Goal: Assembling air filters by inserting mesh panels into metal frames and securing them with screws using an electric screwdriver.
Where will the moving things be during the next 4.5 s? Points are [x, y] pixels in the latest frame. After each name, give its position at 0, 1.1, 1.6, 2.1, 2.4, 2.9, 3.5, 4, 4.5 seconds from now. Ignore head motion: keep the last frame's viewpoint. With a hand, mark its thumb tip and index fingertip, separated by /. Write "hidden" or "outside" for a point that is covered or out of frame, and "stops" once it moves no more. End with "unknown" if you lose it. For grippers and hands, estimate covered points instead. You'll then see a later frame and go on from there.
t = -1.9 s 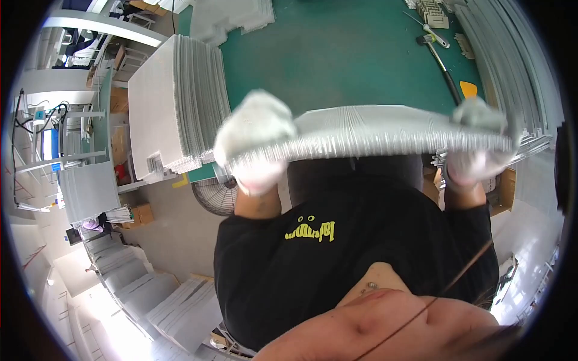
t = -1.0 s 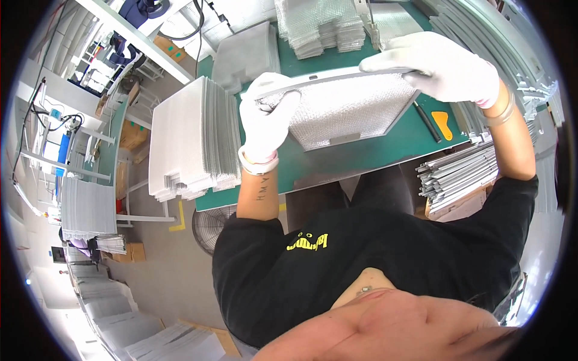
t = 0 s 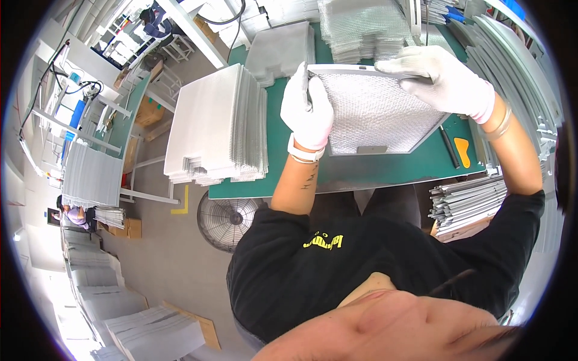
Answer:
metal-framed mesh filter: [375, 110] [373, 130] [380, 121] [386, 126] [356, 101] [355, 102] [352, 102] [351, 96] [402, 117]
black-handled mallet: [446, 141] [446, 141] [446, 141] [438, 118] [470, 111] [471, 110] [523, 116] [427, 129] [427, 129]
orange plastic scraper: [462, 151] [462, 151] [462, 151] [462, 151] [462, 151] [462, 151] [462, 151] [462, 151] [468, 165]
left hand: [310, 78]/[302, 63] [318, 93]/[308, 83] [314, 105]/[309, 91] [421, 109]/[433, 104] [432, 121]/[433, 79] [432, 101]/[424, 66] [431, 106]/[425, 68] [427, 97]/[432, 85] [421, 108]/[437, 98]
right hand: [408, 81]/[380, 64] [350, 101]/[335, 86] [445, 97]/[425, 61] [443, 139]/[445, 124] [481, 142]/[481, 113] [486, 144]/[481, 113] [508, 137]/[519, 105] [444, 139]/[448, 120] [466, 180]/[467, 164]

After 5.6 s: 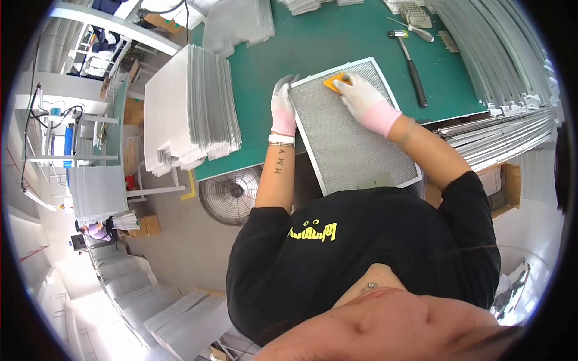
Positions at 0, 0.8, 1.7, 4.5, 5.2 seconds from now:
metal-framed mesh filter: [354, 135] [343, 133] [346, 135] [277, 49] [275, 48]
orange plastic scraper: [336, 82] [314, 82] [317, 83] [442, 71] hidden
left hand: [285, 83]/[293, 76] [278, 87]/[290, 86] [284, 87]/[297, 87] [379, 34]/[371, 27] [381, 37]/[376, 31]
right hand: [344, 96]/[338, 82] [330, 99]/[327, 89] [335, 103]/[329, 93] unknown

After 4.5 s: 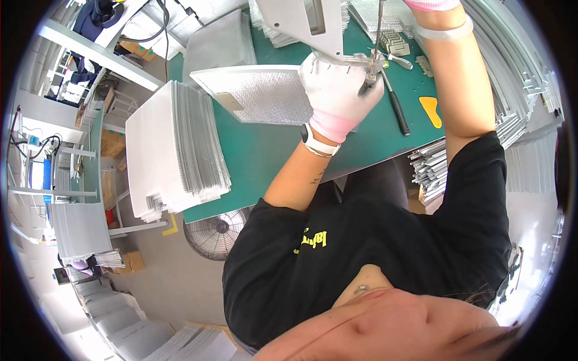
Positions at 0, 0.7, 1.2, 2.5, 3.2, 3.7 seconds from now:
metal-framed mesh filter: [275, 95] [272, 93] [263, 108] [295, 166] [339, 200] [339, 200]
electric screwdriver with gray screw feeder: [330, 23] [317, 27] [287, 41] [447, 44] [352, 38] [370, 49]
left hand: [373, 76]/[365, 68] [374, 78]/[370, 73] [369, 79]/[361, 81] [309, 208]/[309, 199] [306, 65]/[270, 12] [331, 53]/outside

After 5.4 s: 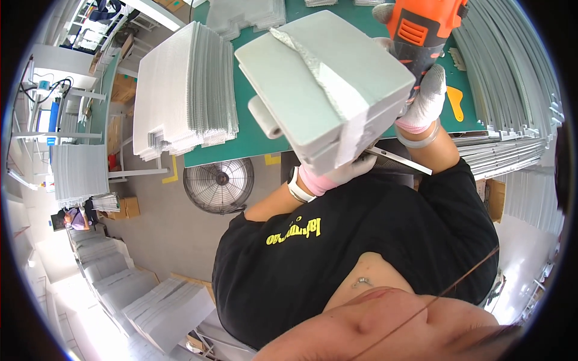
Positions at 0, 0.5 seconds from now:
metal-framed mesh filter: [388, 166] [373, 144]
electric screwdriver with gray screw feeder: [366, 72] [388, 17]
left hand: [371, 153]/[375, 134] [361, 121]/[349, 111]

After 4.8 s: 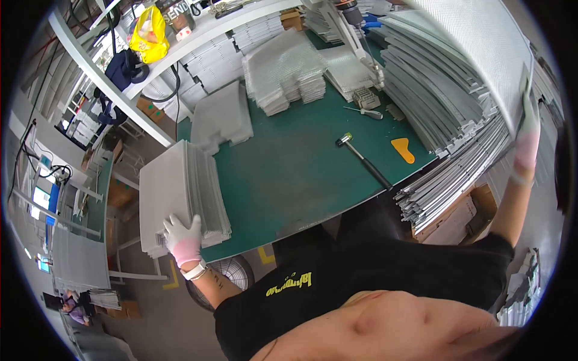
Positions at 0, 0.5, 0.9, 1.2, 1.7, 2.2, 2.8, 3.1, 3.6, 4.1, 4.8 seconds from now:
metal-framed mesh filter: [479, 50] [441, 40] [443, 41] [443, 41] [443, 41] [443, 41] hidden hidden hidden hidden hidden
notched flat mesh sheet: [164, 194] [161, 185] [160, 192] [142, 179] [120, 177] [277, 200] [295, 185] stops
notched thin mesh sheet: hidden hidden hidden hidden hidden [223, 113] [218, 114] [223, 107] [219, 98] [258, 138] [284, 182]
left hand: [194, 216]/[168, 214] [162, 211]/[152, 210] [141, 217]/[134, 210] [147, 240]/[131, 228] [131, 260]/[119, 248] [317, 239]/[308, 223] [242, 122]/[224, 124] [225, 103]/[214, 110] [187, 92]/[183, 98] [311, 218]/[258, 196] [282, 225]/[262, 213]
right hand: [523, 96]/[520, 83] [502, 62]/[506, 56] [445, 129]/[443, 114] [408, 157]/[405, 143] [379, 161]/[372, 148] [316, 198]/[305, 181] [332, 178]/[320, 169] [332, 178]/[321, 168] [331, 176]/[320, 166] [332, 181]/[312, 155] [334, 185]/[326, 173]

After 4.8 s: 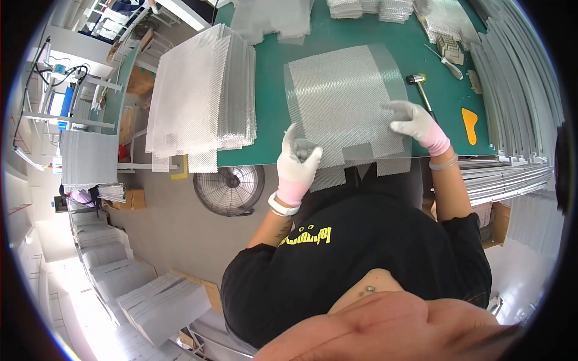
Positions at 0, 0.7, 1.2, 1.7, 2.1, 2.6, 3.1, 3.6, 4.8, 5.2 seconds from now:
notched thin mesh sheet: [348, 108] [343, 98] [343, 96] [356, 94] [356, 94] [356, 94] [356, 94] [356, 94] hidden hidden
notched corrugated mesh sheet: hidden hidden hidden hidden outside outside outside [343, 84] [344, 107] [344, 107]
left hand: [317, 149]/[297, 127] [322, 129]/[294, 108] [321, 131]/[294, 110] [319, 131]/[307, 108] [360, 41]/[337, 14] outside outside [319, 140]/[284, 113] [322, 142]/[305, 120] [323, 141]/[315, 120]
right hand: [391, 127]/[385, 107] [387, 118]/[394, 89] [384, 122]/[388, 98] [397, 86]/[399, 70] outside outside outside [406, 131]/[408, 100] [388, 132]/[391, 111] [343, 73]/[345, 52]

